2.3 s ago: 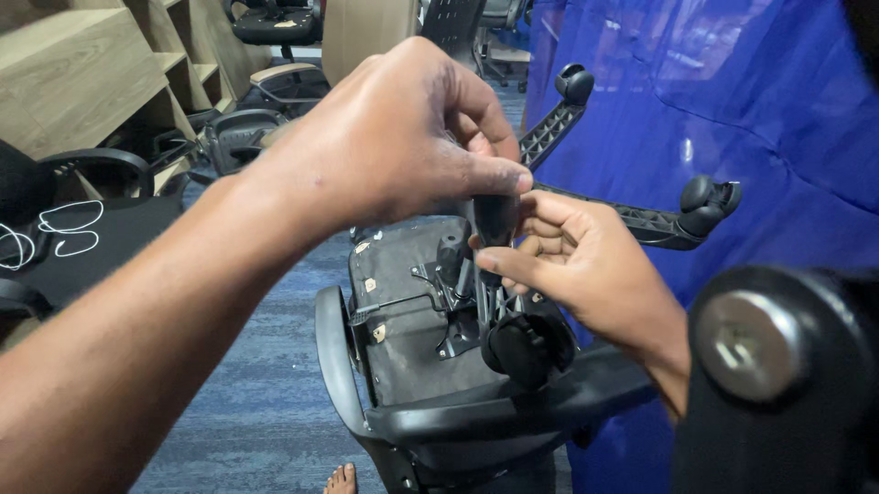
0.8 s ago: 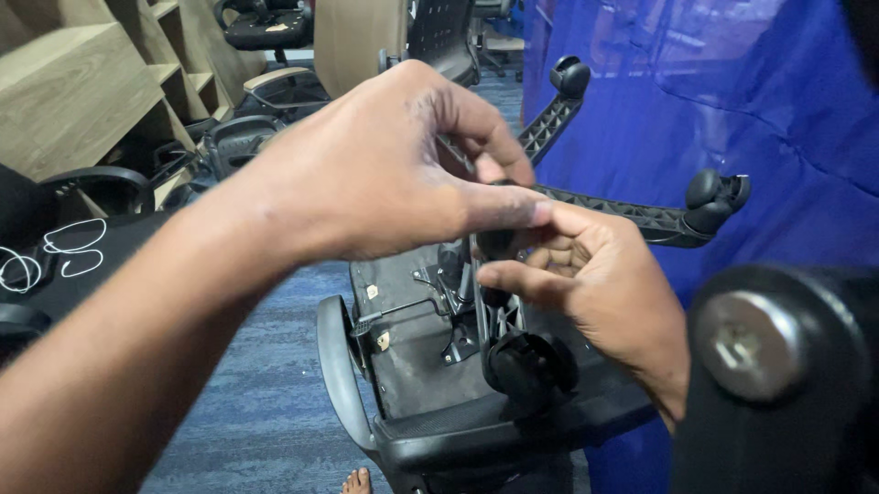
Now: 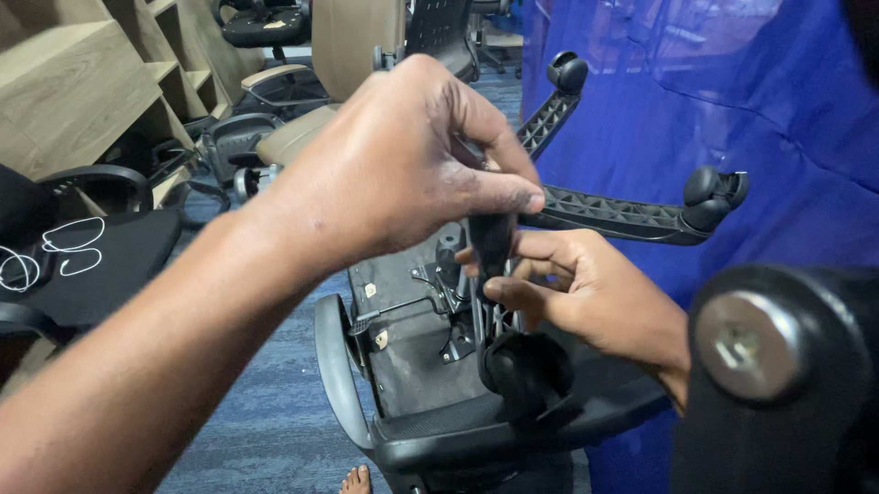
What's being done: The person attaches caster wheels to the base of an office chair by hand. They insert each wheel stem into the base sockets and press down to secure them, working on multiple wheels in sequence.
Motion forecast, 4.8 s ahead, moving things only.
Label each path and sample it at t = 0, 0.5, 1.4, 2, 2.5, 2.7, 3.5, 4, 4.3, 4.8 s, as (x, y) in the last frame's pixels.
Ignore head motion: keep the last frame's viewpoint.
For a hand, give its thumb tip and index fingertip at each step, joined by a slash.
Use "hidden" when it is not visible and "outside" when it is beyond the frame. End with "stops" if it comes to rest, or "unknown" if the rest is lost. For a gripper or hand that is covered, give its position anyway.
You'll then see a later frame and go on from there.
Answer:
black-handled screwdriver: (490, 250) (498, 245) (490, 237) (505, 252) (521, 279) (525, 284) (555, 290) (565, 270) (567, 266) (568, 282)
left hand: (510, 198)/(514, 185) (512, 208)/(501, 182) (486, 196)/(470, 177) (503, 229)/(490, 193) (526, 268)/(554, 240) (512, 274)/(554, 248) (557, 278)/(620, 273) (566, 242)/(604, 237) (581, 245)/(652, 248) (558, 249)/(619, 278)
right hand: (498, 295)/(483, 282) (502, 286)/(483, 266) (477, 278)/(509, 259) (491, 296)/(517, 274) (517, 333)/(506, 301) (513, 344)/(510, 311) (528, 315)/(541, 310) (516, 298)/(545, 320) (517, 302)/(532, 304) (523, 304)/(537, 315)

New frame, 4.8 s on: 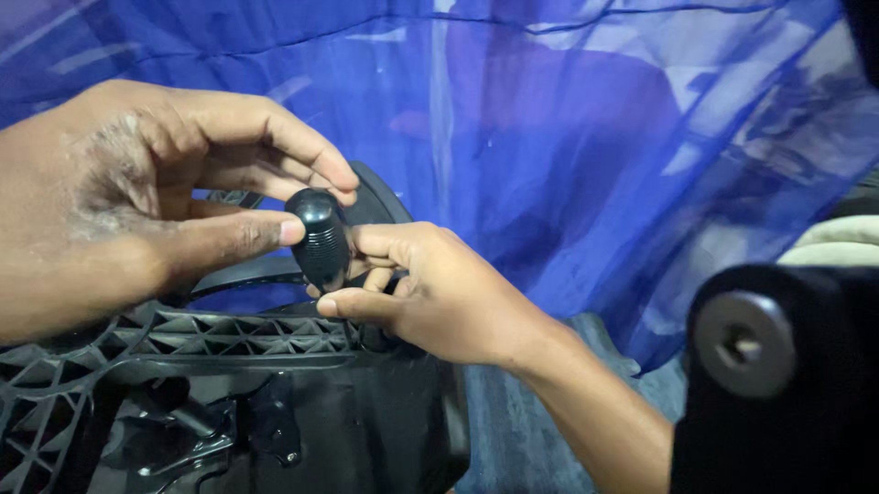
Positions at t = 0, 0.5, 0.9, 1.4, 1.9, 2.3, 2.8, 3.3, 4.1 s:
black-handled screwdriver: (323, 254) (254, 287) (234, 292) (222, 295) (228, 284) (222, 291) (221, 280) (228, 283) (189, 326)
left hand: (297, 241)/(345, 207) (223, 273)/(276, 226) (164, 280)/(242, 218) (197, 262)/(207, 221) (203, 265)/(229, 214) (206, 251)/(207, 221) (202, 245)/(195, 213) (206, 247)/(194, 209) (128, 361)/(207, 291)
right hand: (322, 308)/(332, 302) (257, 333)/(276, 300) (240, 331)/(237, 293) (246, 319)/(227, 291) (235, 331)/(248, 308) (238, 324)/(234, 302) (229, 325)/(239, 295) (217, 330)/(226, 296) (210, 360)/(204, 326)

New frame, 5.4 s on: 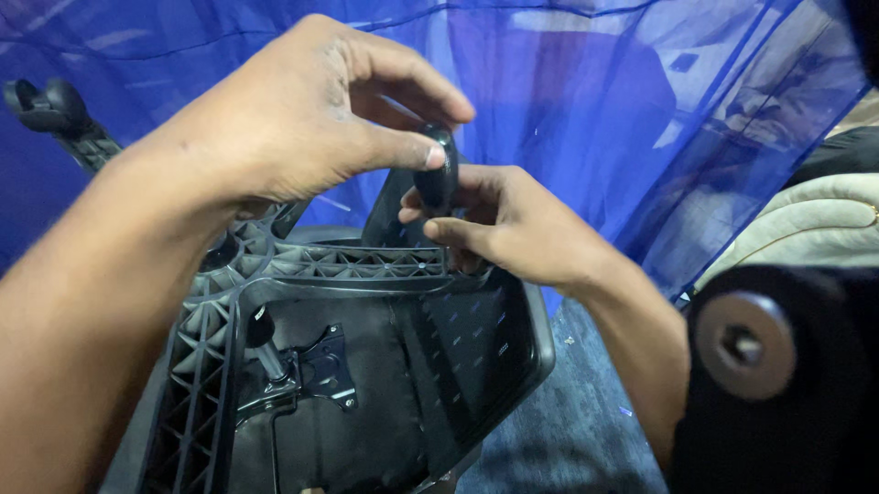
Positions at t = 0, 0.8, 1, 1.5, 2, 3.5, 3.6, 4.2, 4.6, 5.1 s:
black-handled screwdriver: (437, 185) (418, 176) (417, 185) (434, 172) (434, 177) (401, 170) (416, 170) (422, 171) (444, 166) (431, 157)
left hand: (438, 156)/(465, 113) (430, 130)/(435, 108) (416, 145)/(419, 121) (423, 151)/(433, 120) (440, 150)/(466, 106) (403, 136)/(411, 98) (418, 140)/(439, 97) (451, 133)/(446, 108) (473, 140)/(467, 80) (447, 133)/(457, 91)
right hand: (422, 230)/(406, 212) (424, 210)/(420, 181) (417, 220)/(422, 194) (424, 218)/(414, 194) (424, 216)/(416, 192) (410, 215)/(397, 195) (412, 223)/(390, 210) (417, 218)/(417, 195) (429, 209)/(408, 201) (430, 200)/(405, 194)

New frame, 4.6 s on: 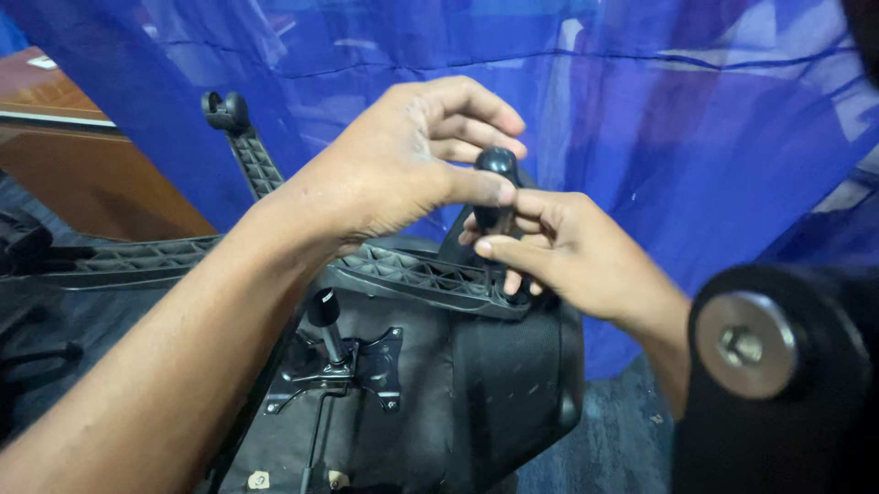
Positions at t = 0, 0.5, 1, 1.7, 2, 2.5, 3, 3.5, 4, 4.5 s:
black-handled screwdriver: (493, 206) (485, 195) (466, 194) (470, 193) (472, 194) (464, 186) (466, 190) (469, 192) (465, 193) (464, 197)
left hand: (516, 188)/(526, 130) (495, 177)/(517, 139) (479, 175)/(487, 112) (492, 155)/(484, 123) (464, 171)/(497, 125) (473, 155)/(470, 111) (459, 162)/(480, 124) (462, 164)/(477, 135) (468, 152)/(477, 134) (481, 160)/(487, 134)
right hand: (475, 243)/(462, 231) (480, 235)/(462, 224) (459, 234)/(447, 216) (457, 227)/(461, 214) (461, 235)/(444, 225) (452, 221)/(458, 203) (452, 230)/(442, 223) (463, 234)/(448, 221) (448, 231)/(459, 220) (449, 236)/(458, 213)

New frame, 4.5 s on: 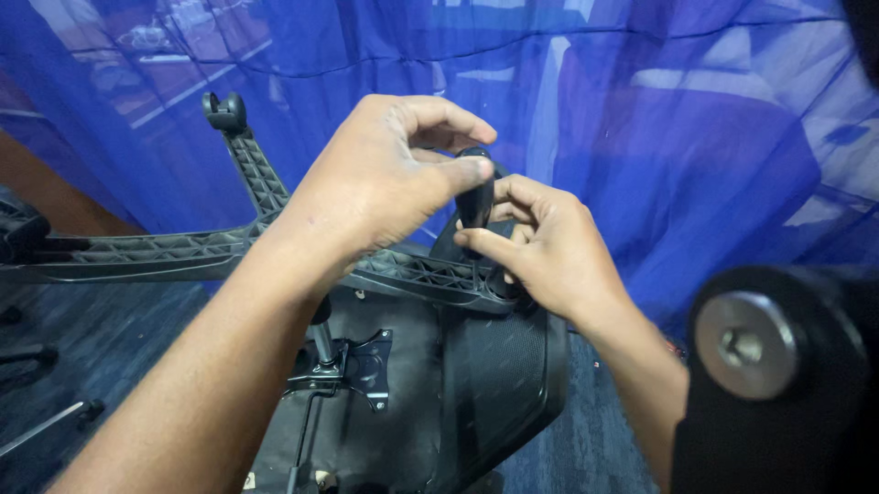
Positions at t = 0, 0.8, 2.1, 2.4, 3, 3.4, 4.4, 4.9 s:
black-handled screwdriver: (475, 199) (476, 192) (483, 179) (497, 183) (490, 185) (434, 172) (252, 180) (228, 177)
black five-leg chair base with casters: (293, 243) (293, 243) (293, 243) (293, 243) (293, 243) (293, 243) (235, 244) (222, 236)
left hand: (495, 162)/(501, 137) (493, 153)/(491, 128) (521, 161)/(511, 124) (504, 161)/(515, 110) (507, 161)/(531, 120) (257, 206)/(265, 178) (258, 245)/(250, 220) (247, 225)/(249, 213)
right hand: (457, 237)/(467, 215) (473, 238)/(481, 229) (469, 215)/(493, 202) (480, 218)/(469, 195) (463, 219)/(488, 208) (398, 197)/(407, 162) (201, 205)/(206, 172) (172, 168)/(177, 138)

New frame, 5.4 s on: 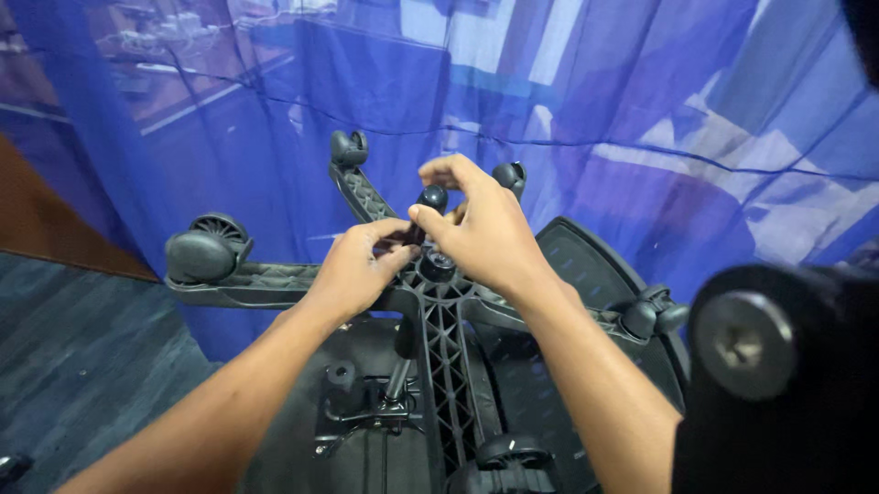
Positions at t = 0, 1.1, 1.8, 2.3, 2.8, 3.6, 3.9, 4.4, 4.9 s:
black-handled screwdriver: (427, 214) (410, 221) (404, 220) (413, 216) (413, 213) (420, 220) (398, 208) (402, 208) (415, 208)
left hand: (416, 253)/(418, 232) (411, 259)/(402, 238) (415, 260)/(406, 235) (421, 252)/(420, 227) (412, 259)/(406, 245) (410, 256)/(411, 240) (411, 254)/(408, 248) (405, 249)/(407, 235) (419, 245)/(407, 230)
right hand: (418, 213)/(429, 177) (398, 224)/(411, 196) (382, 213)/(411, 194) (399, 215)/(431, 187) (398, 210)/(432, 189) (424, 213)/(396, 197) (384, 215)/(397, 196) (389, 213)/(417, 180) (394, 200)/(425, 180)

